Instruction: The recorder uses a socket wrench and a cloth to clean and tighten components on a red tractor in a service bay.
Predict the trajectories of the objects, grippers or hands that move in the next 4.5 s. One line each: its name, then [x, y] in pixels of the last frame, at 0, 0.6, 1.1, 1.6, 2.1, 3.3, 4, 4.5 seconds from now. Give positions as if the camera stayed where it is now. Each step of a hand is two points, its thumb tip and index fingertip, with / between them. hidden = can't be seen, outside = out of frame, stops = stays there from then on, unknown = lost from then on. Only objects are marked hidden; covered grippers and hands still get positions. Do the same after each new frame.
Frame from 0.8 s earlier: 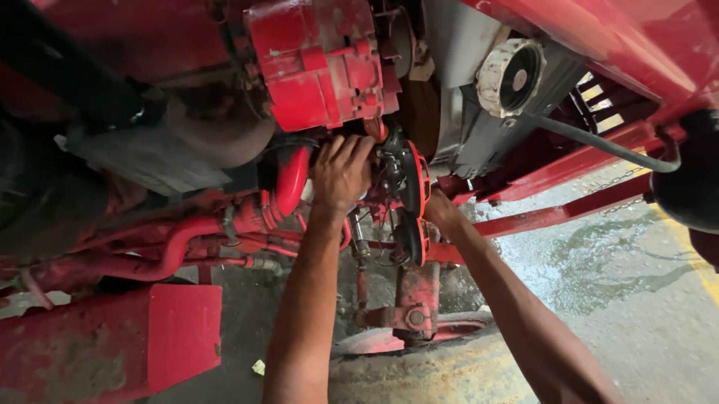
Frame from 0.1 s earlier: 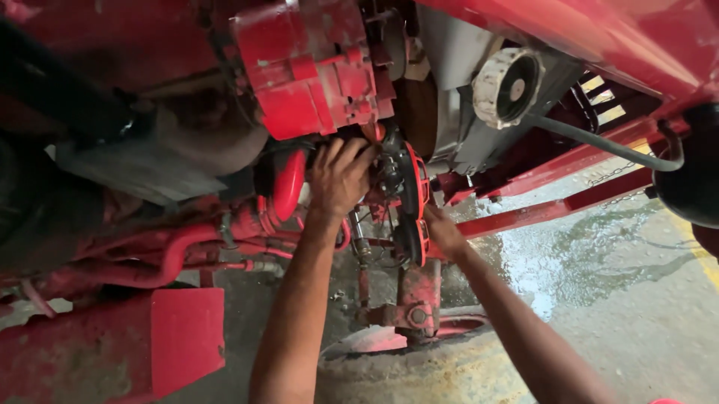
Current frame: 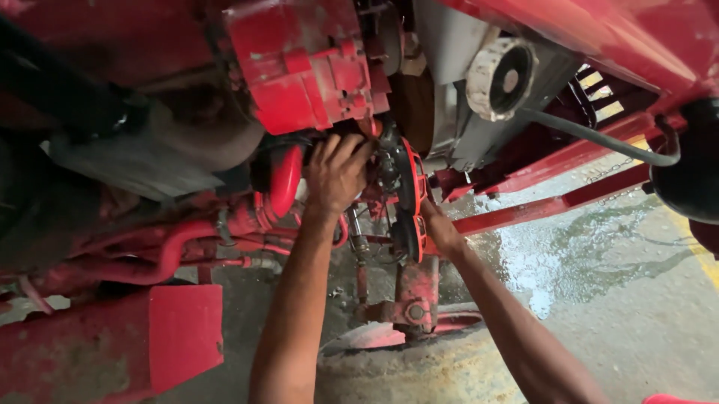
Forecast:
blue and white cloth: hidden hidden hidden [348, 281] [358, 265] [344, 270] [349, 271] [360, 263]
left hand: [367, 159]/[374, 143] [364, 156]/[371, 136] [361, 156]/[369, 129] [336, 228]/[341, 204] [346, 195]/[346, 196] [345, 193]/[351, 203] [340, 192]/[357, 202] [341, 199]/[358, 196]
right hand: [417, 208]/[408, 201] [413, 195]/[401, 197] [413, 196]/[405, 195] [413, 204]/[402, 211] [413, 230]/[411, 213] [423, 217]/[408, 217] [410, 198]/[404, 205] [409, 194]/[398, 195]

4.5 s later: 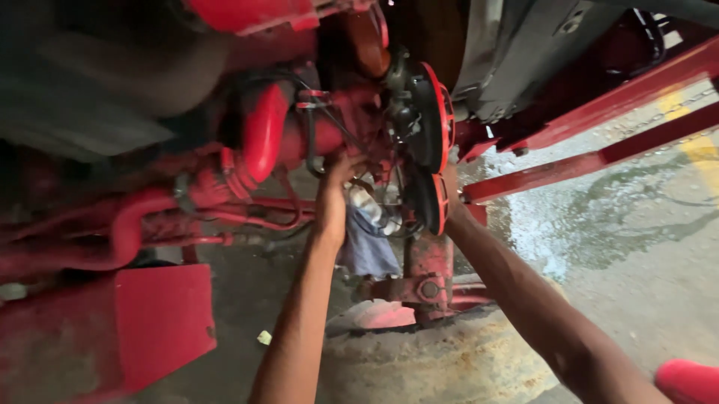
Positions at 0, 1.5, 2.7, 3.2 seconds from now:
blue and white cloth: [367, 236] [379, 224] [354, 217] [366, 248]
left hand: [343, 159]/[362, 157] [350, 139]/[356, 127] [352, 143]/[362, 148] [335, 175]/[351, 171]
right hand: [423, 154]/[410, 155] [411, 174]/[405, 178] [412, 212]/[409, 197] [436, 194]/[435, 192]

